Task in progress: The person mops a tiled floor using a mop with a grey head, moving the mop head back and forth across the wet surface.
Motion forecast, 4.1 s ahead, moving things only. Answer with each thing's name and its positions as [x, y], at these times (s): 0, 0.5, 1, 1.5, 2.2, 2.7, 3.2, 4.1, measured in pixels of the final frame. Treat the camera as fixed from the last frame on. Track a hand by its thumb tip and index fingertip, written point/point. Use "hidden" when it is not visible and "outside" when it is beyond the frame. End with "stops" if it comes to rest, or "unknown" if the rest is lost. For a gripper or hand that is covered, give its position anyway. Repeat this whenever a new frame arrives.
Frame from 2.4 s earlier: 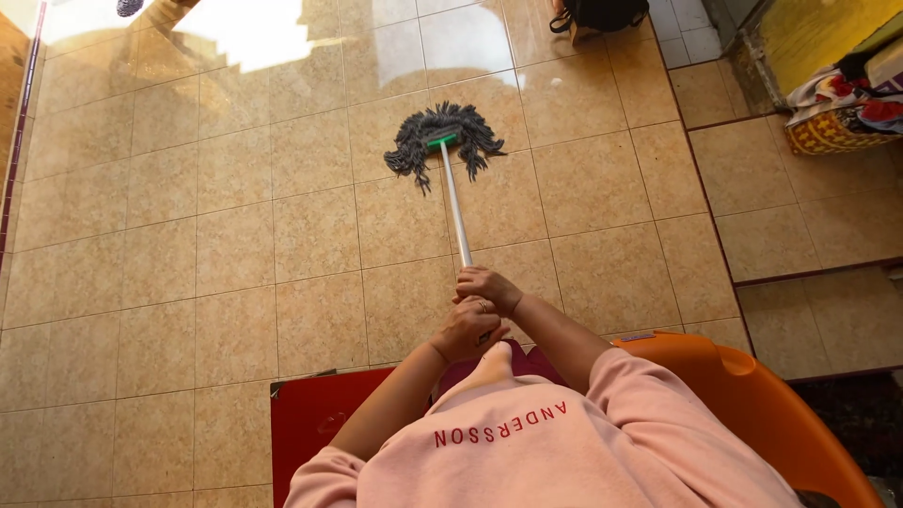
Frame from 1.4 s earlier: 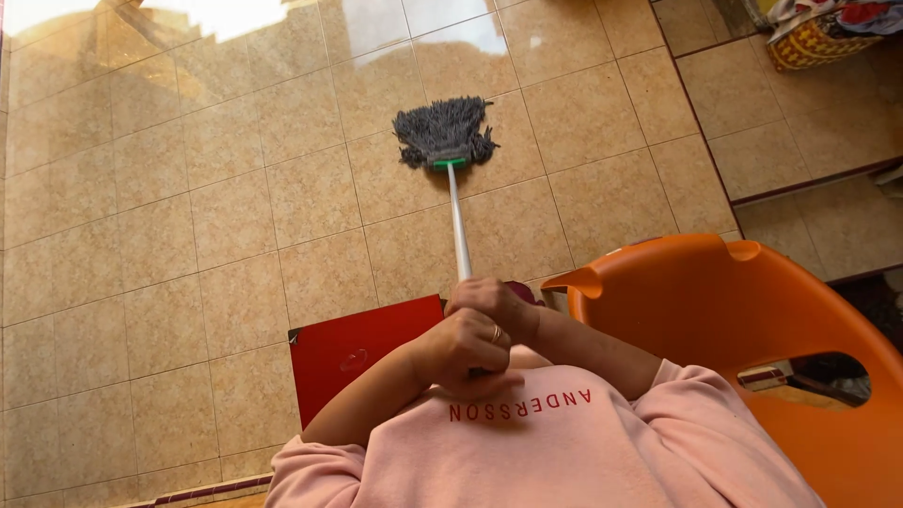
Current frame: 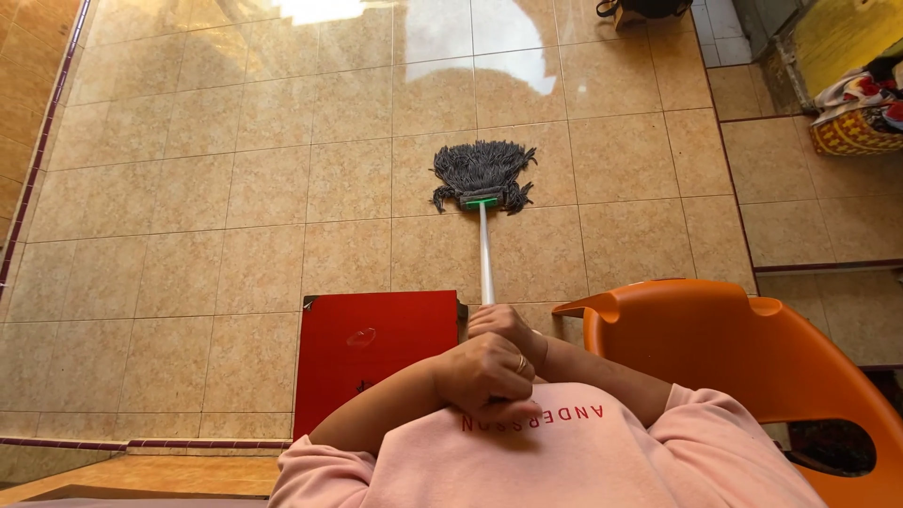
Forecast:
grey string mop with white handle: [484, 240] [476, 181] [490, 241] [498, 254] [471, 269] [444, 256] [432, 205] [383, 185]
left hand: [534, 410]/[497, 398] [524, 319]/[507, 325] [551, 406]/[519, 400] [549, 398]/[530, 386] [530, 414]/[501, 420] [504, 403]/[477, 403] [475, 311]/[471, 316] [432, 278]/[427, 290]
right hand: [474, 352]/[480, 342] [472, 300]/[481, 295] [474, 348]/[491, 343] [483, 347]/[496, 342] [473, 376]/[469, 362] [443, 363]/[442, 354] [432, 304]/[432, 301] [401, 285]/[396, 282]

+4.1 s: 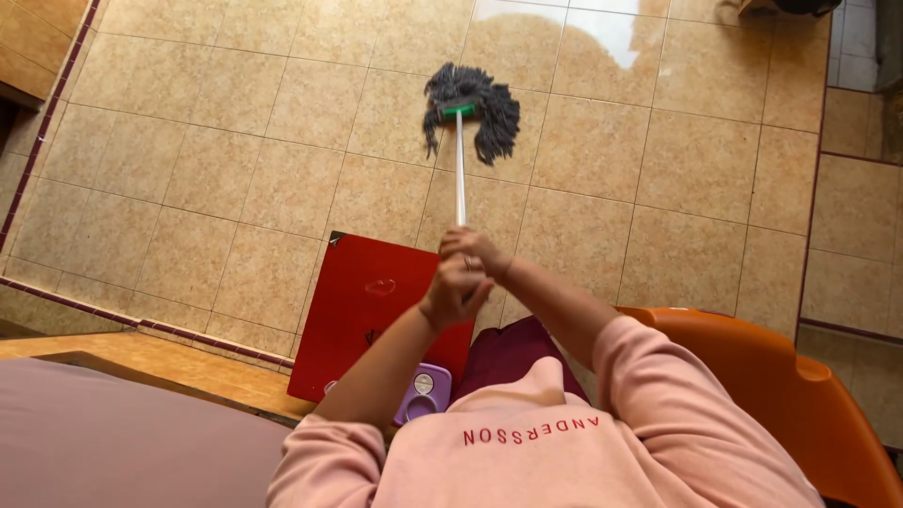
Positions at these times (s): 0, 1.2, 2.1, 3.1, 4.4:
grey string mop with white handle: [460, 158] [426, 198] [471, 275] [486, 197] [545, 194]
left hand: [490, 281]/[481, 291] [492, 340]/[478, 348] outside/[472, 475] [520, 374]/[508, 371] [547, 366]/[531, 364]
right hand: [449, 266]/[444, 261] [442, 313]/[442, 308] [461, 394]/[467, 379] [475, 321]/[473, 311] [504, 310]/[512, 308]

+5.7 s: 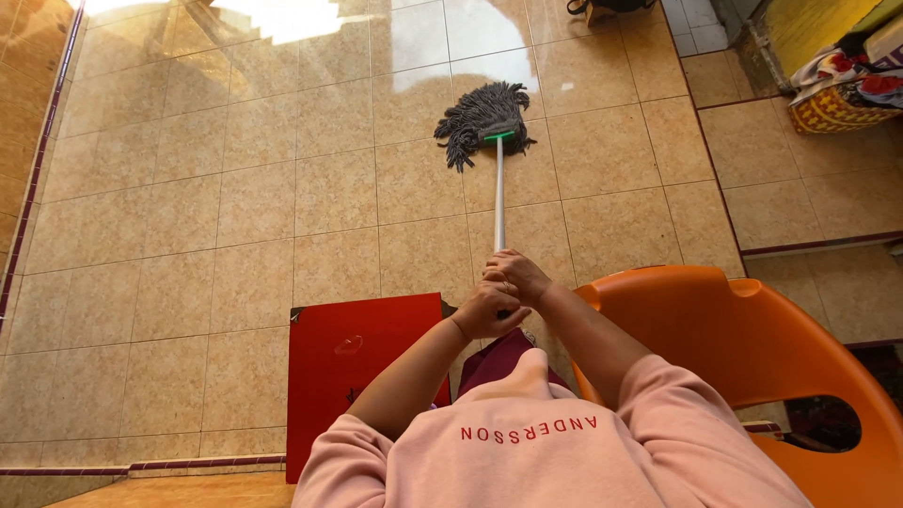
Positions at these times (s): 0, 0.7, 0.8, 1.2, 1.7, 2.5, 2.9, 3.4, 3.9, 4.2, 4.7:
grey string mop with white handle: [499, 181] [528, 272] [526, 255] [529, 159] [525, 184] [523, 218] [534, 128] [547, 216] [562, 208] [577, 152] [574, 157]
left hand: [526, 312]/[510, 319] [558, 474]/[519, 442] [548, 448]/[516, 421] [541, 278]/[529, 283] [536, 329]/[512, 332] [534, 383]/[502, 366] [535, 261]/[524, 265] [550, 384]/[521, 374] [557, 373]/[525, 358] [567, 262]/[545, 263] [545, 290]/[535, 292]
right hand: [490, 286]/[490, 281] [500, 377]/[513, 367] [491, 359]/[511, 352] [504, 253]/[500, 249] [505, 299]/[503, 291] [491, 326]/[504, 313] [506, 244]/[499, 243] [498, 322]/[508, 318] [504, 305]/[516, 301] [522, 234]/[524, 226] [518, 269]/[507, 264]

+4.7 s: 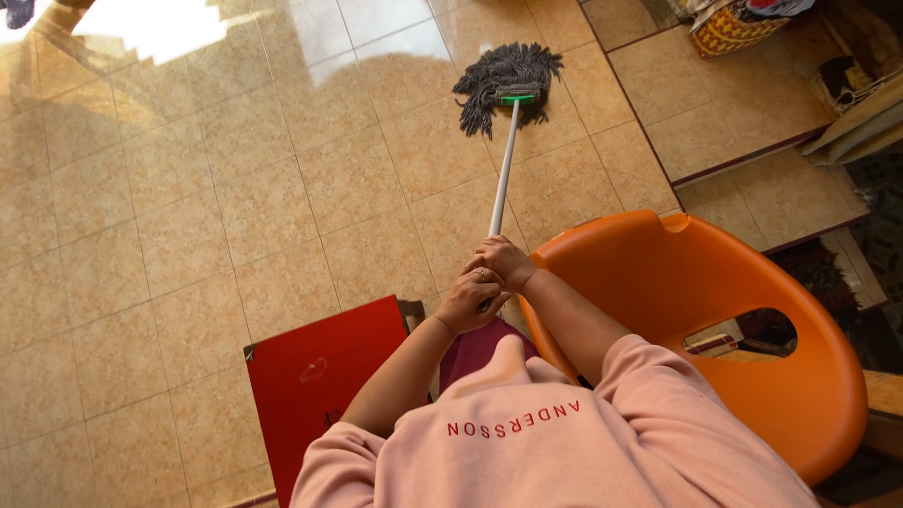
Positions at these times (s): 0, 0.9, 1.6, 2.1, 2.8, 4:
grey string mop with white handle: [508, 152] [510, 183] [496, 262] [470, 212] [459, 195] [416, 166]
left hand: [506, 295]/[497, 299] [520, 322]/[508, 324] [505, 459]/[480, 450] [523, 380]/[496, 382] [502, 352]/[483, 358] [480, 297]/[473, 304]
right hand: [478, 272]/[466, 270] [477, 286]/[484, 282] [465, 388]/[461, 372] [463, 332]/[472, 322] [452, 317]/[456, 311] [444, 283]/[442, 279]

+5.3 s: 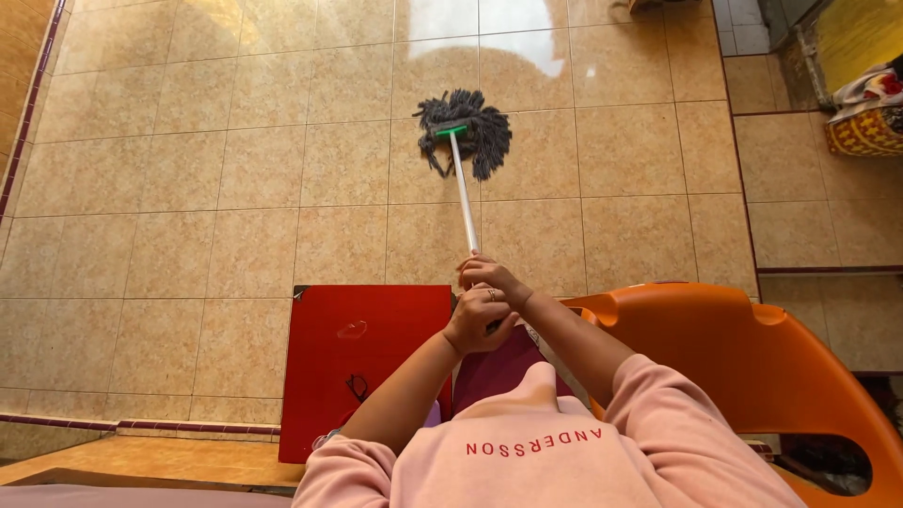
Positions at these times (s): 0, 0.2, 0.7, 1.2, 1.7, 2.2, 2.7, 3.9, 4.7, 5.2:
grey string mop with white handle: [460, 176] [462, 173] [467, 281] [461, 259] [450, 217] [455, 260] [445, 212] [432, 196] [430, 285] [410, 240]
left hand: [514, 315]/[505, 320] [515, 323]/[506, 328] [539, 487]/[513, 473] [526, 437]/[489, 423] [502, 350]/[488, 357] [505, 398]/[473, 395] [490, 331]/[474, 340] [478, 302]/[467, 311] [510, 423]/[474, 428] [484, 349]/[463, 354]
right hand: [463, 294]/[474, 289] [461, 302]/[473, 294] [456, 374]/[469, 381] [456, 367]/[470, 360] [439, 322]/[450, 319] [446, 360]/[453, 346] [437, 305]/[448, 299] [438, 294]/[444, 287] [438, 382]/[438, 368] [432, 330]/[433, 321]

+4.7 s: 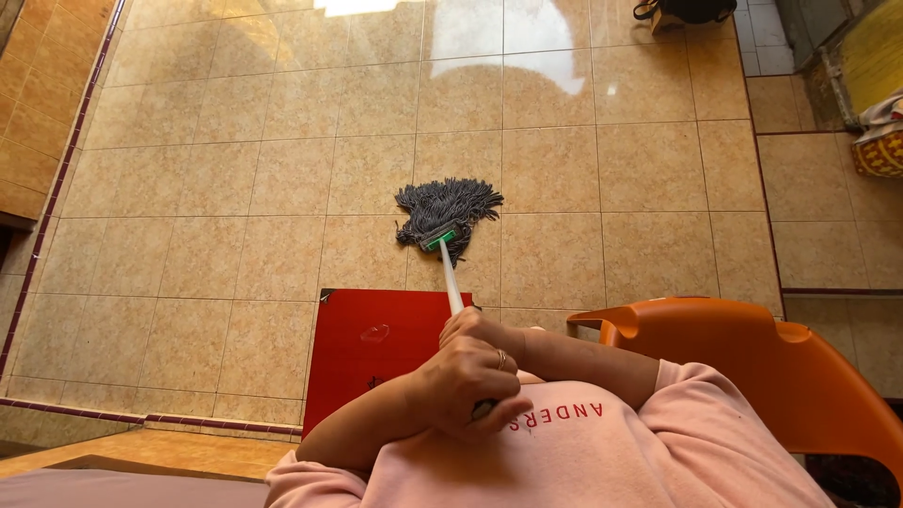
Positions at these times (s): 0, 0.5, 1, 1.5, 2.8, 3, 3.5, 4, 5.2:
grey string mop with white handle: [449, 271] [429, 232] [422, 207] [438, 241] [450, 234] [451, 231] [458, 185] [503, 255] [508, 216]
left hand: [526, 403]/[490, 408] [501, 336]/[479, 342] [497, 303]/[479, 312] [493, 368]/[463, 354] [478, 369]/[443, 365] [482, 361]/[450, 357] [505, 314]/[487, 315] [513, 409]/[484, 395] [548, 359]/[517, 349]
right hand: [454, 369]/[454, 357] [448, 324]/[450, 315] [445, 294]/[446, 288] [437, 332]/[440, 321] [431, 340]/[433, 326] [429, 321]/[440, 317] [453, 290]/[458, 285] [466, 340]/[481, 337] [493, 309]/[503, 300]

